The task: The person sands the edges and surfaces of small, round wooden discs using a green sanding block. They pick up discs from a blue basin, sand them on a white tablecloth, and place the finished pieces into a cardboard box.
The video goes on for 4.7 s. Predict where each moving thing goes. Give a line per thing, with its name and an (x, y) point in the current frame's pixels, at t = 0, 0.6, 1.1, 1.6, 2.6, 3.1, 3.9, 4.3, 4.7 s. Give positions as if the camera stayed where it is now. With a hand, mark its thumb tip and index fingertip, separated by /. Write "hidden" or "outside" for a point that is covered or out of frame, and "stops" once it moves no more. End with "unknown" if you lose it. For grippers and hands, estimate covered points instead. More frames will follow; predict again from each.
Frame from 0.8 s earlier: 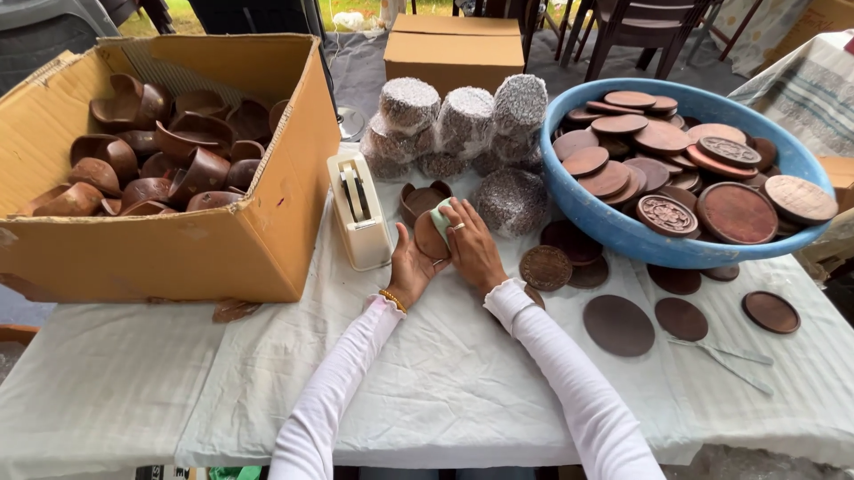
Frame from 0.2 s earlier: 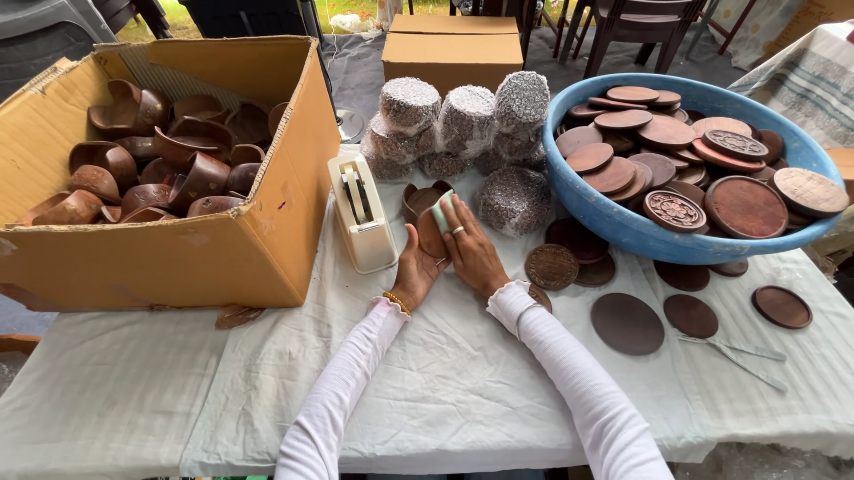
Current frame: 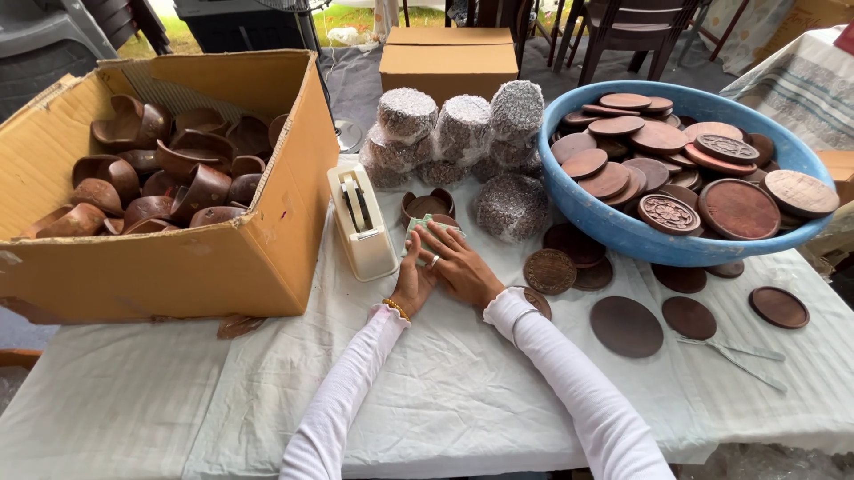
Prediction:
green sanding block: (422, 231) (426, 240) (427, 228) (427, 232) (430, 225) (427, 232) (438, 225) (422, 239) (445, 224)
left hand: (407, 232)/(430, 227) (400, 233)/(437, 231) (403, 230)/(437, 227) (400, 229)/(439, 224) (395, 231)/(433, 223) (415, 235)/(440, 231) (416, 239)/(444, 235) (436, 246)/(438, 232) (447, 258)/(448, 239)
right hand: (433, 272)/(410, 242) (437, 266)/(410, 248) (430, 261)/(415, 231) (431, 261)/(416, 231) (434, 251)/(424, 222) (425, 264)/(419, 228) (440, 250)/(432, 221) (427, 271)/(412, 243) (450, 242)/(447, 212)

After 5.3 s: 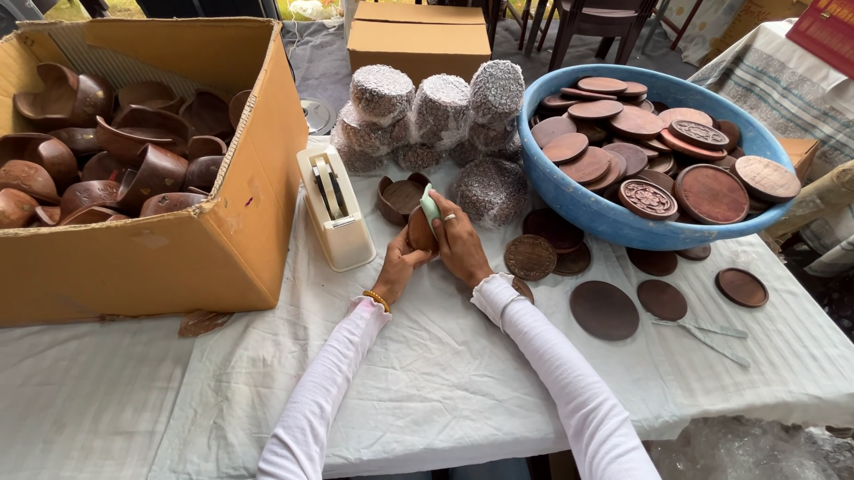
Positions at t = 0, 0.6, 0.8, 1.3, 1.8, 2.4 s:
left hand: (429, 251)/(431, 223) (430, 247)/(427, 223) (427, 242)/(422, 223) (423, 249)/(428, 231) (418, 252)/(419, 247) (429, 243)/(428, 232)
right hand: (436, 220)/(432, 191) (438, 221)/(434, 210) (441, 221)/(443, 207) (430, 228)/(422, 207) (417, 247)/(397, 224) (439, 234)/(426, 212)

